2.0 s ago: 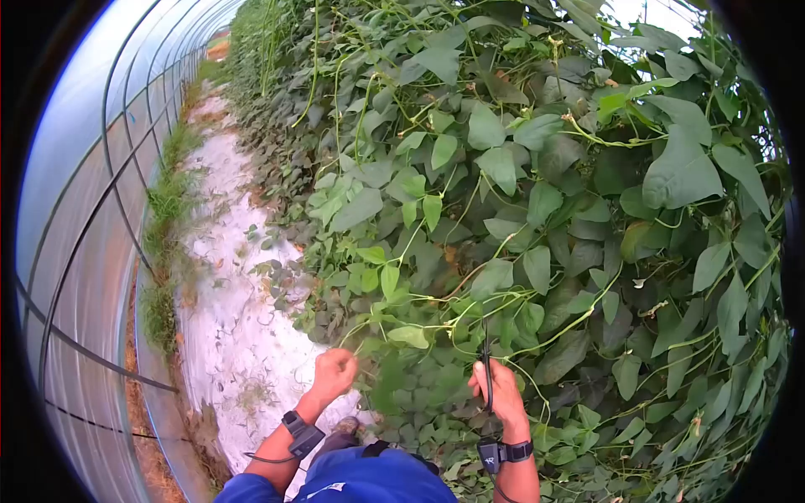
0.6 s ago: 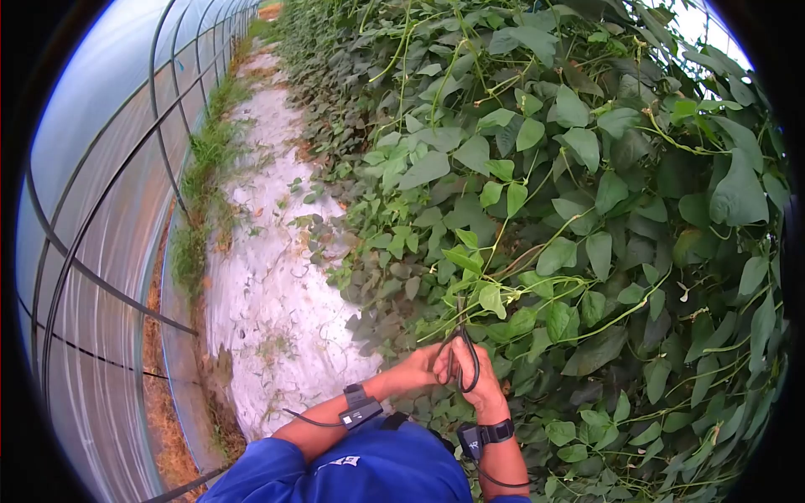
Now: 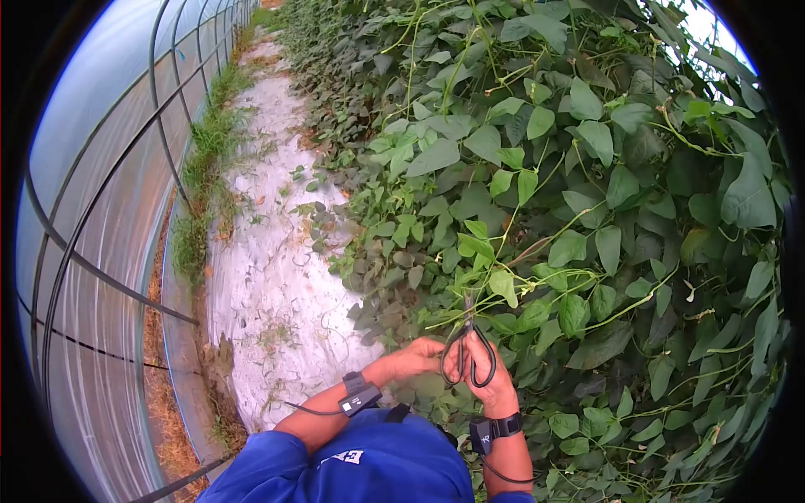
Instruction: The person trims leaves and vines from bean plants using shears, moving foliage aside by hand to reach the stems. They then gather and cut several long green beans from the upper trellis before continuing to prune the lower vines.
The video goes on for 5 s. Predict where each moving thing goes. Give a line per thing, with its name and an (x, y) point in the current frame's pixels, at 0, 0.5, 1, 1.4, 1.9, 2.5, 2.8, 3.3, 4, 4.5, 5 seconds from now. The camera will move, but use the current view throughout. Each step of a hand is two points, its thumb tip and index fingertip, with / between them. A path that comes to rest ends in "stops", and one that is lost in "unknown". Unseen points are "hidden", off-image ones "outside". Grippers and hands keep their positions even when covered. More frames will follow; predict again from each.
black shears: (469, 337) (463, 369) (438, 352) (435, 354) (447, 389) (439, 335) (449, 304) (443, 274) (475, 406) (569, 458) hidden
thin bean shoot with light green leaves: (493, 289) (471, 302) (459, 291) (456, 290) (456, 285) (435, 274) (431, 264) (445, 251) (497, 226) hidden hidden
left hand: (450, 366)/(456, 368) (409, 340)/(404, 336) (393, 333)/(391, 326) (384, 328)/(383, 320) (382, 322)/(379, 316) (379, 329)/(374, 325) (374, 331)/(371, 324) (380, 349)/(375, 342) (458, 250)/(464, 236) unknown
right hand: (475, 332)/(454, 353) (452, 364)/(459, 376) (425, 346)/(443, 349) (421, 347)/(438, 350) (433, 387)/(447, 382) (425, 329)/(439, 346) (436, 302)/(452, 309) (427, 266)/(441, 285) (472, 395)/(467, 407) (516, 430)/(506, 435) (691, 501)/(710, 479)

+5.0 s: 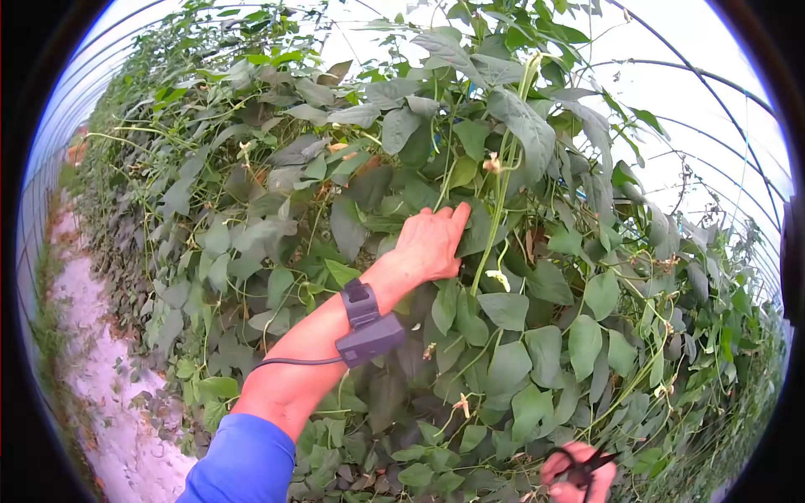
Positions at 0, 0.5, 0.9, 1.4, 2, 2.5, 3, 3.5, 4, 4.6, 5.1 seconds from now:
black shears: (581, 470) (540, 118) (520, 132) (528, 145) (518, 150) (512, 162) (508, 180) (508, 187) (539, 103) (515, 81) (518, 82)
leafy bean vine bunch: (497, 63) (497, 63) (497, 63) (497, 63) (525, 28) (530, 19) (513, 23) (517, 26) (504, 21) stops
long green bean pods: (503, 182) (472, 162) (431, 155) (457, 125) (465, 180) (470, 177) (437, 223) (433, 234) (460, 172) (476, 203) (488, 213)
left hand: (453, 257)/(461, 211) (454, 273)/(472, 235) (422, 277)/(444, 237) (407, 92)/(417, 75) (530, 91)/(496, 83) (523, 81)/(527, 80) (514, 73)/(511, 89) (502, 79)/(506, 98) (501, 102)/(499, 118) (502, 129)/(498, 118) (502, 125)/(506, 129)
right hand: (554, 486)/(566, 451) (517, 111)/(543, 124) (503, 140)/(526, 136) (512, 160)/(526, 139) (496, 159)/(522, 143) (494, 164)/(517, 151) (496, 179)/(515, 166) (501, 183)/(519, 168) (529, 99)/(524, 91) (491, 81)/(518, 77) (495, 75)/(507, 70)

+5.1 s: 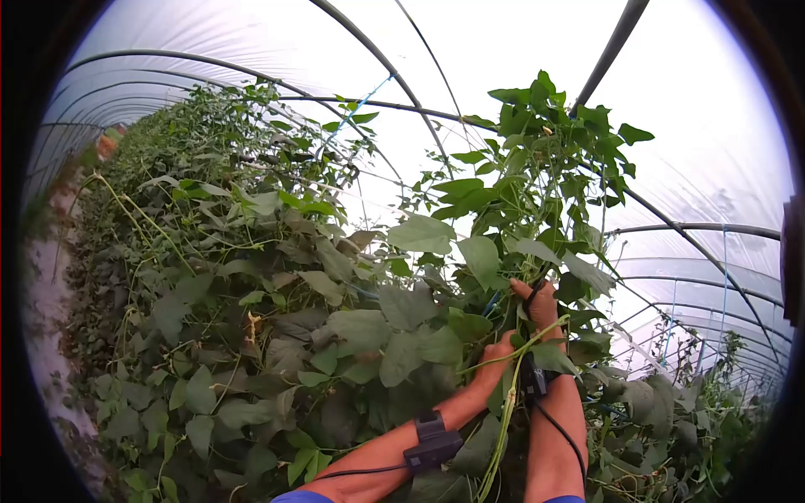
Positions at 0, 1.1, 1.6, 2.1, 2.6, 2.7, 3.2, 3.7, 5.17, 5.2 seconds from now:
black shears: (533, 292) (550, 300) (551, 309) (537, 315) (551, 322) (555, 326) (546, 330) (552, 311) (577, 317) (575, 314)
leafy bean vine bunch: (528, 226) (548, 219) (549, 214) (532, 215) (533, 226) (533, 229) (534, 237) (512, 238) (521, 252) (521, 252)
long green bean pods: (501, 440) (453, 449) (433, 446) (439, 450) (439, 467) (439, 474) (426, 473) (447, 459) (465, 446) (465, 446)
left hand: (515, 340)/(516, 342) (543, 285)/(534, 299) (538, 272)/(536, 274) (533, 264)/(536, 277) (537, 267)/(536, 281) (538, 268)/(538, 282) (523, 286)/(523, 295) (512, 287)/(511, 295) (515, 296)/(514, 314) (515, 296)/(514, 314)
right hand: (514, 284)/(525, 277) (527, 313)/(525, 308) (525, 316)/(530, 314) (515, 323)/(523, 312) (530, 333)/(538, 315) (532, 335)/(542, 317) (519, 345)/(527, 329) (540, 314)/(541, 311) (554, 314)/(552, 322) (557, 311)/(554, 320)

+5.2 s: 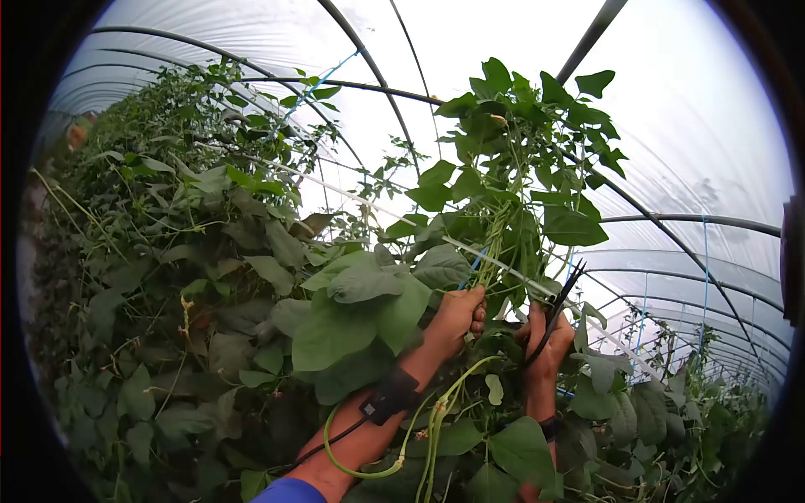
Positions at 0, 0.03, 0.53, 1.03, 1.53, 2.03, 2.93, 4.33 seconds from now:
black shears: (556, 308) (553, 304) (524, 277) (504, 276) (525, 294) (529, 284) hidden (429, 497)
leafy bean vine bunch: (491, 233) (491, 233) (483, 232) (484, 233) (509, 253) (494, 249) (506, 270) (521, 292)
long green bean pods: (430, 455) (430, 455) (443, 449) (419, 454) (424, 483) (420, 485) hidden hidden
left hand: (482, 284)/(482, 304) (483, 284)/(482, 304) (484, 282)/(487, 301) (489, 301)/(492, 307) (503, 316)/(506, 321) (467, 369)/(472, 370) (440, 408)/(446, 405) (502, 285)/(489, 265)
right hand: (529, 304)/(526, 313) (533, 301)/(529, 311) (503, 260)/(494, 259) (500, 259)/(494, 270) (516, 270)/(516, 275) (514, 270)/(499, 272) (518, 309)/(513, 327) (425, 485)/(417, 485)

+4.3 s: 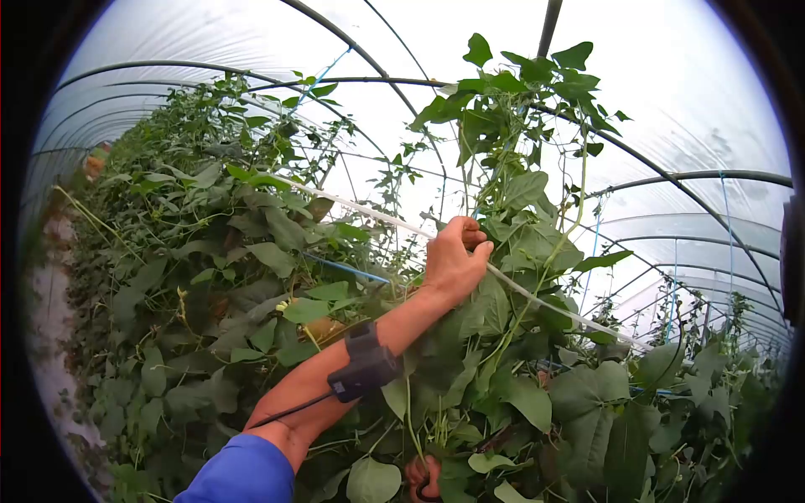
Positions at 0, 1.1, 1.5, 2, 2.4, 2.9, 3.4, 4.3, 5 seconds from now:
black shears: (430, 473) (431, 473) hidden hidden hidden hidden outside outside (311, 471)
leafy bean vine bunch: (509, 251) (511, 238) (477, 254) (465, 302) (458, 318) (446, 327) (438, 353) (330, 374) (310, 369)
left hand: (487, 246)/(474, 227) (490, 242)/(488, 260) (418, 303)/(418, 291) (393, 371)/(407, 334) (385, 400)/(406, 377) (390, 401)/(402, 359) (367, 439)/(389, 389) (250, 427)/(246, 412) (222, 399)/(238, 391)
right hand: (427, 460)/(418, 459) (407, 471)/(417, 456) unknown

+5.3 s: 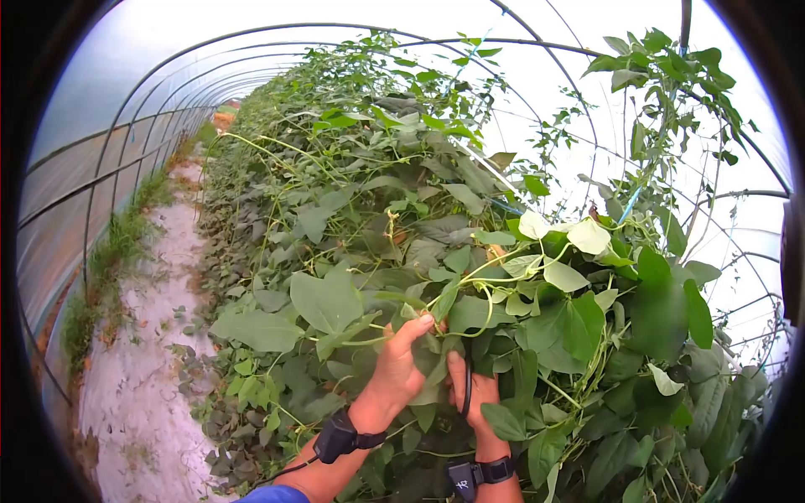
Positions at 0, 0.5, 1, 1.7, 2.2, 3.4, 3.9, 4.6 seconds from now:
black shears: (467, 377) (477, 443) (682, 379) (637, 274) (632, 290) (630, 294) (699, 208) (675, 191)
leafy bean vine bunch: (497, 296) (478, 298) (509, 304) (583, 303) stops
left hand: (424, 317)/(435, 314) (235, 357)/(236, 367) (210, 441)/(195, 433) (581, 183)/(583, 176) (632, 192)/(632, 167) (648, 160)/(639, 166) (654, 182)/(648, 185) (656, 202)/(651, 202)
right hand: (455, 360)/(451, 378) (456, 450)/(469, 465) (698, 355)/(667, 361) (625, 274)/(623, 274) (619, 294)/(617, 294) (612, 304)/(613, 299) (684, 197)/(679, 206) (662, 181)/(659, 187)

